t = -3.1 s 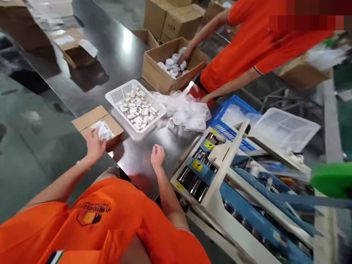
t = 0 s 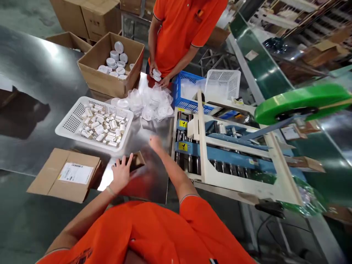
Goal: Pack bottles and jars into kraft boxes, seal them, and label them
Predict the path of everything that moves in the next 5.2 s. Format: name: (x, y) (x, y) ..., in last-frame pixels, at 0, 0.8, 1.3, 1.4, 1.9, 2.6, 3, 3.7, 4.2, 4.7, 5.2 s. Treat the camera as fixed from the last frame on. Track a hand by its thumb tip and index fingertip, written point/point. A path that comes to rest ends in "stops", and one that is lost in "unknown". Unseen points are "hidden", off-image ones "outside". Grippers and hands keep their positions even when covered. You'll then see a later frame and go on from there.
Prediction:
small kraft box with white label: (135, 161) (133, 163) (139, 165) (139, 162) (137, 162) (143, 165) (144, 167) (144, 166) (157, 139) (191, 130) hidden
white jars in plastic bag: hidden (142, 151) (139, 165) hidden hidden hidden hidden hidden hidden hidden hidden
left hand: (129, 170)/(129, 154) (136, 171)/(130, 153) (137, 171)/(139, 163) (136, 171)/(141, 164) (138, 170)/(141, 168) (147, 174)/(145, 174) (148, 176)/(147, 172) (139, 164)/(137, 155) (153, 147)/(150, 133) (186, 144)/(187, 129) (79, 186)/(65, 184)
right hand: (148, 133)/(146, 133) (149, 162)/(143, 151) (132, 149)/(134, 150) (127, 139)/(127, 140) (114, 139)/(114, 136) (151, 160)/(149, 159) (148, 166)/(146, 165) (149, 166)/(148, 157) (155, 164)/(158, 161) (156, 164)/(157, 161) (127, 157)/(124, 155)

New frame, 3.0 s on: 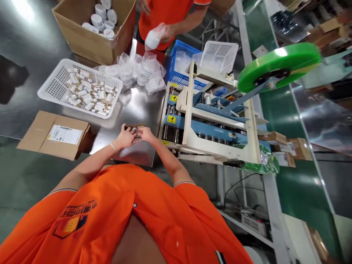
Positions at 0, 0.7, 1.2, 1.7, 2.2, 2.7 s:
small kraft box with white label: (134, 134) (134, 134) (147, 110) (180, 102) hidden hidden
small kraft box with white label: (55, 136) (55, 136) (55, 136) (55, 136) (61, 136) (66, 134)
left hand: (137, 141)/(137, 138) (129, 131)/(128, 125) (143, 118)/(141, 105) (175, 115)/(178, 100) (71, 146)/(57, 143) (79, 154)/(66, 151)
right hand: (138, 134)/(136, 133) (139, 134)/(138, 126) (146, 135)/(148, 133) (147, 135)/(148, 134) (117, 125)/(115, 124) (88, 125)/(87, 121)

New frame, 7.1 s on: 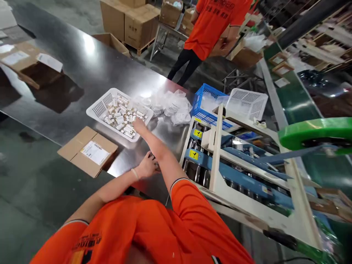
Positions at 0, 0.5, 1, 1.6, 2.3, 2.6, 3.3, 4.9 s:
small kraft box with white label: (155, 161) (160, 164) (157, 163) (159, 164) (157, 163) (168, 141) hidden hidden
small kraft box with white label: (88, 151) (88, 151) (88, 151) (88, 151) (88, 151) (88, 151) (88, 151) (152, 169)
left hand: (159, 171)/(159, 169) (159, 171)/(158, 168) (158, 172)/(156, 170) (155, 166)/(156, 158) (154, 168)/(151, 152) (162, 147)/(161, 132) (166, 155)/(169, 146) (159, 154)/(153, 158)
right hand: (137, 127)/(135, 126) (149, 132)/(148, 129) unknown

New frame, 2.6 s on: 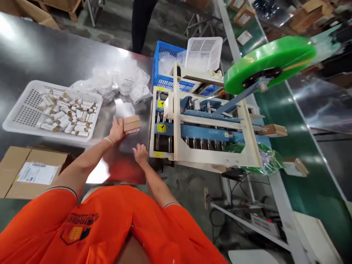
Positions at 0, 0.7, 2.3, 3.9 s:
small kraft box with white label: (32, 173) (32, 173) (115, 163) (105, 152)
left hand: (127, 134)/(121, 118) (128, 142)/(130, 131) (119, 144)/(117, 150) (103, 162)/(102, 148)
right hand: (135, 148)/(138, 144) (138, 147)/(138, 147) (116, 179)/(108, 171) (132, 104)/(135, 100)

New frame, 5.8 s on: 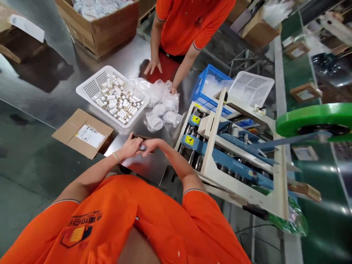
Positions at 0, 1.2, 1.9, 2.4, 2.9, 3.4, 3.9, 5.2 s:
small kraft box with white label: (141, 144) (144, 144) (144, 144) (146, 145) (182, 127) hidden hidden hidden
small kraft box with white label: (84, 133) (84, 133) (84, 133) (84, 133) (84, 133) (84, 133) (84, 134) (148, 148)
left hand: (143, 151)/(143, 144) (146, 151)/(146, 145) (142, 146)/(140, 137) (144, 150)/(140, 135) (181, 133)/(175, 120) (191, 138)/(195, 129) (89, 145)/(77, 144) (157, 133)/(157, 128)
right hand: (143, 149)/(144, 145) (154, 143)/(153, 143) (148, 151)/(147, 153) (152, 147)/(151, 140) (158, 154)/(158, 153) (159, 154)/(159, 153) (116, 135)/(113, 130) (148, 147)/(144, 150)

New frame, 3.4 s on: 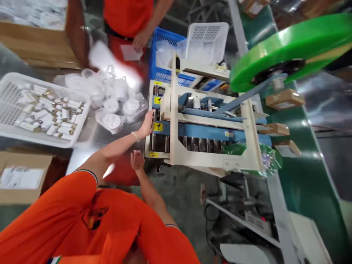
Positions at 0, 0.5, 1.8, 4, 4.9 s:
small kraft box with white label: (23, 178) (20, 177) (106, 160) (101, 157) (106, 153)
white jars in plastic bag: hidden (128, 113) (128, 113) (123, 115) (102, 156)
left hand: (154, 126)/(156, 114) (29, 189)/(11, 195) (108, 139)/(109, 132) (101, 166)/(92, 149) (105, 164)/(108, 159)
right hand: (132, 153)/(133, 152) (64, 160)/(59, 156) (101, 161)/(103, 163) (123, 123)/(126, 113) unknown

